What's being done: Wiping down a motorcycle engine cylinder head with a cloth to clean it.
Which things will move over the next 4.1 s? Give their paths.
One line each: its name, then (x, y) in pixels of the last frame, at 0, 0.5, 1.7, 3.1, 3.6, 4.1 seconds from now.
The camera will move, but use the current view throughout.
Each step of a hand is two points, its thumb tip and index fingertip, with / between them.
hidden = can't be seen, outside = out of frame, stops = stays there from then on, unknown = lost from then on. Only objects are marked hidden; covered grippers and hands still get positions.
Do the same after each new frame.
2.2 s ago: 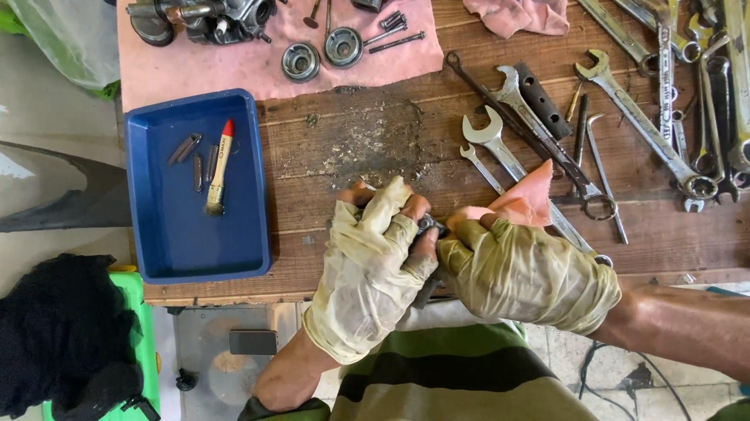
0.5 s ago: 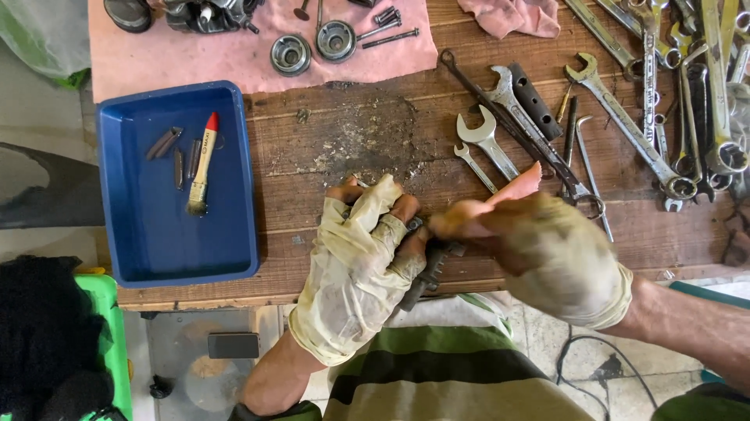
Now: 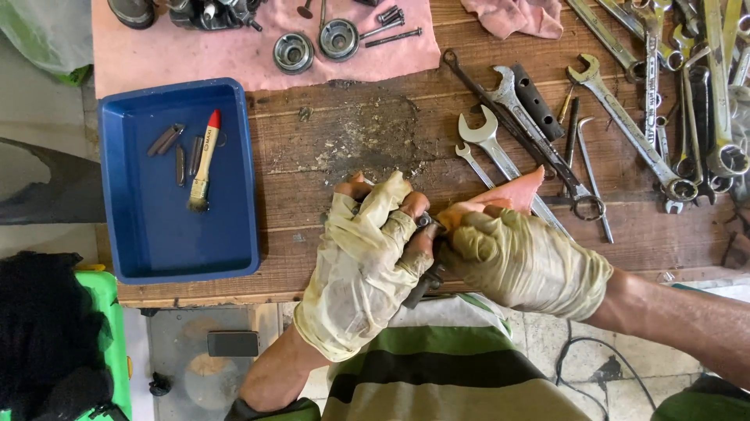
small pink wiping cloth: (498, 199) (491, 208) (474, 218) (479, 218) (489, 201) (462, 202)
left hand: (408, 221)/(399, 200) (427, 224)/(419, 204) (428, 221)/(419, 204) (432, 227)/(425, 205) (426, 222)/(422, 202) (424, 223)/(420, 197)
right hand: (437, 270)/(441, 252) (467, 249)/(469, 237) (475, 268)/(441, 246) (445, 241)/(442, 231) (491, 238)/(491, 200) (456, 252)/(453, 225)

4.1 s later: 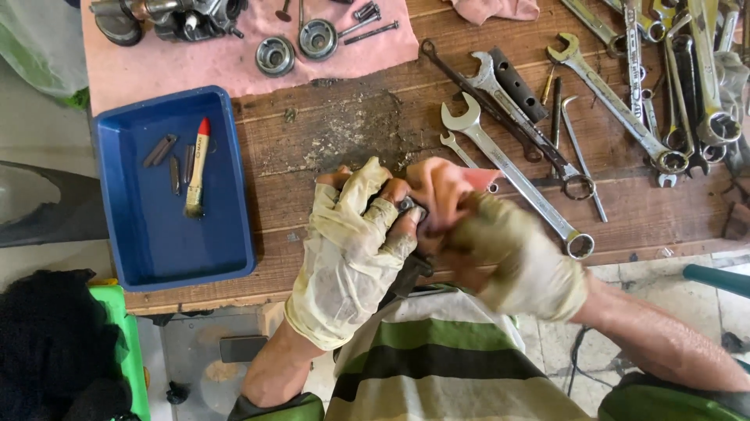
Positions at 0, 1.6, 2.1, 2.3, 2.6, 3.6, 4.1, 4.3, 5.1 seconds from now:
grey metal cylinder head: (408, 255) (405, 250) (404, 248) (394, 239) (370, 232) (351, 221) (354, 197) (362, 184) (359, 185)
small pink wiping cloth: (445, 189) (423, 167) (418, 192) (464, 175) (423, 179) (350, 140) (376, 115) (385, 110) (475, 129)
left hand: (406, 212)/(400, 186) (398, 217)/(381, 185) (391, 217)/(376, 181) (381, 206)/(368, 177) (354, 186)/(352, 171) (345, 134)/(322, 94) (328, 190)/(286, 73) (375, 235)/(333, 100) (319, 156)/(306, 125)
right hand: (443, 239)/(438, 213) (418, 226)/(427, 212) (445, 246)/(454, 193) (480, 189)/(487, 172) (411, 212)/(415, 187) (363, 184)/(378, 178) (387, 152)/(417, 155) (390, 143)/(414, 145) (478, 148)/(480, 153)

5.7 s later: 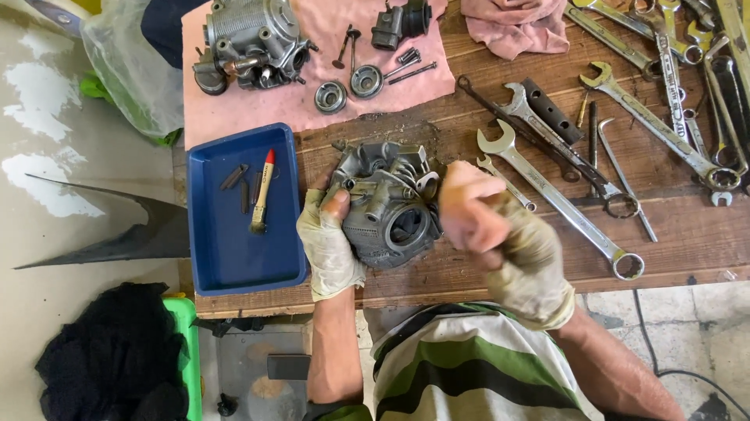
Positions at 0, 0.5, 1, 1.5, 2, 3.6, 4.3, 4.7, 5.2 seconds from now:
small pink wiping cloth: (471, 208) (458, 208) (458, 212) (502, 207) (457, 181) (444, 221) (500, 217) (454, 221) (452, 223)
left hand: (350, 188)/(339, 167) (366, 191)/(342, 169) (363, 197)/(341, 178) (370, 193)/(345, 170) (348, 189)/(337, 167) (346, 191)/(330, 172) (361, 193)/(341, 172) stops
right hand: (461, 260)/(446, 229) (432, 288)/(430, 245) (411, 264)/(412, 210) (461, 251)/(455, 203) (442, 234)/(430, 196) (434, 255)/(414, 241) (480, 267)/(457, 243) (436, 274)/(425, 273) (443, 281)/(439, 243)

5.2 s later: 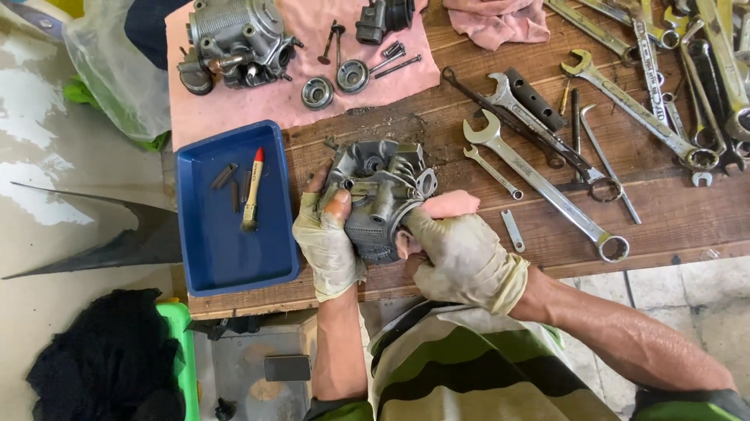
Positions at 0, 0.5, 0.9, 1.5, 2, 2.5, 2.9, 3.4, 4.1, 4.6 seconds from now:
grey metal cylinder head: (375, 200) (369, 195) (365, 191) (356, 194) (360, 194) (356, 189) (359, 186) (366, 187) (377, 189) (379, 193)
small pink wiping cloth: (441, 210) (453, 243) (413, 204) (407, 200) (443, 197) (431, 173) (398, 177) (403, 212) (430, 194) (437, 195)
left hand: (349, 187)/(329, 167) (334, 180)/(323, 159) (328, 185)/(321, 161) (314, 192)/(310, 172) (307, 186)/(307, 168) (305, 177)/(309, 157) (327, 173)/(319, 154) (327, 176)/(320, 155) (344, 181)/(330, 157) (355, 180)/(335, 161)
right hand: (434, 268)/(428, 230) (465, 234)/(458, 228) (428, 223)/(415, 216) (386, 239)/(373, 232) (479, 226)/(468, 196) (451, 210)/(424, 207) (375, 200)/(368, 214) (408, 248)/(393, 251) (400, 274)/(420, 282) (431, 283)/(440, 298)

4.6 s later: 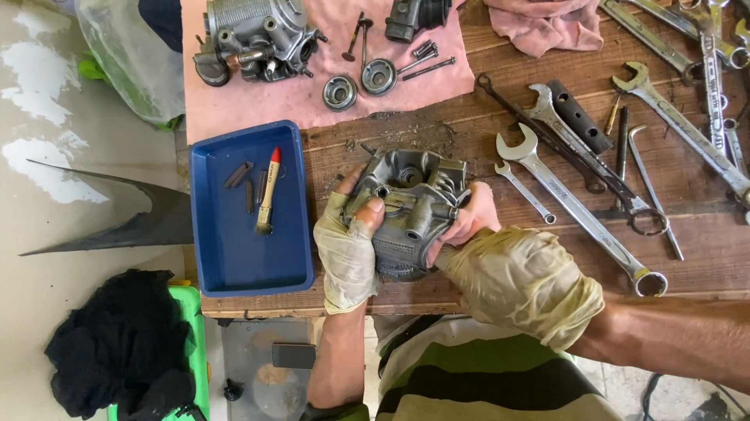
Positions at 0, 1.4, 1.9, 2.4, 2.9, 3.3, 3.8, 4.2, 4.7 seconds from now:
grey metal cylinder head: (407, 212) (386, 208) (385, 207) (387, 204) (396, 206) (399, 207) (402, 207) (403, 205) (412, 206)
small pink wiping cloth: (469, 220) (620, 196) (459, 213) (454, 217) (505, 223) (518, 222) (481, 242) (488, 234) (457, 252)
left hand: (382, 199)/(362, 174) (335, 190)/(334, 164) (350, 190)/(348, 164) (353, 191)/(348, 164) (348, 189)/(343, 164) (352, 189)/(345, 163) (359, 187)/(350, 162) (362, 188)/(352, 163) (378, 194)/(367, 161)
right hand: (457, 314)/(466, 330) (624, 239)/(588, 183) (465, 250)/(440, 234) (445, 279)/(436, 244) (521, 225)/(539, 186) (557, 221)/(551, 207) (485, 238)/(478, 205) (490, 236)/(485, 225) (465, 251)/(455, 270)

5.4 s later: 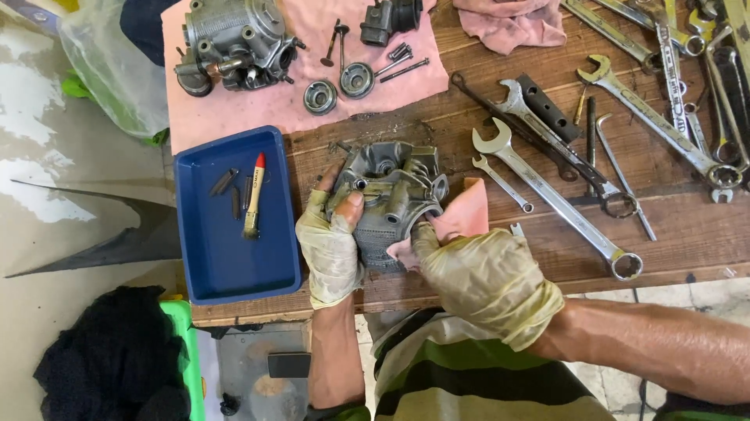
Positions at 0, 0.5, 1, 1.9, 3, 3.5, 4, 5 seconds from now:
grey metal cylinder head: (389, 203) (380, 204) (378, 204) (381, 206) (377, 208) (372, 206) (374, 210) (386, 226)
small pink wiping cloth: (455, 220) (444, 220) (445, 217) (449, 220) (466, 214) (446, 180) (455, 185) (433, 155)
left hand: (355, 196)/(339, 168) (353, 189)/(331, 168) (347, 193)/(327, 172) (351, 193)/(331, 173) (341, 194)/(323, 173) (336, 193)/(321, 172) (333, 203)/(323, 178) (360, 218)/(342, 183)
right hand: (433, 327)/(427, 223) (408, 312)/(404, 211) (402, 295)/(412, 203) (403, 269)/(418, 201) (450, 235)/(448, 198) (419, 231)/(418, 182) (422, 229)/(428, 200) (416, 129)/(414, 141)

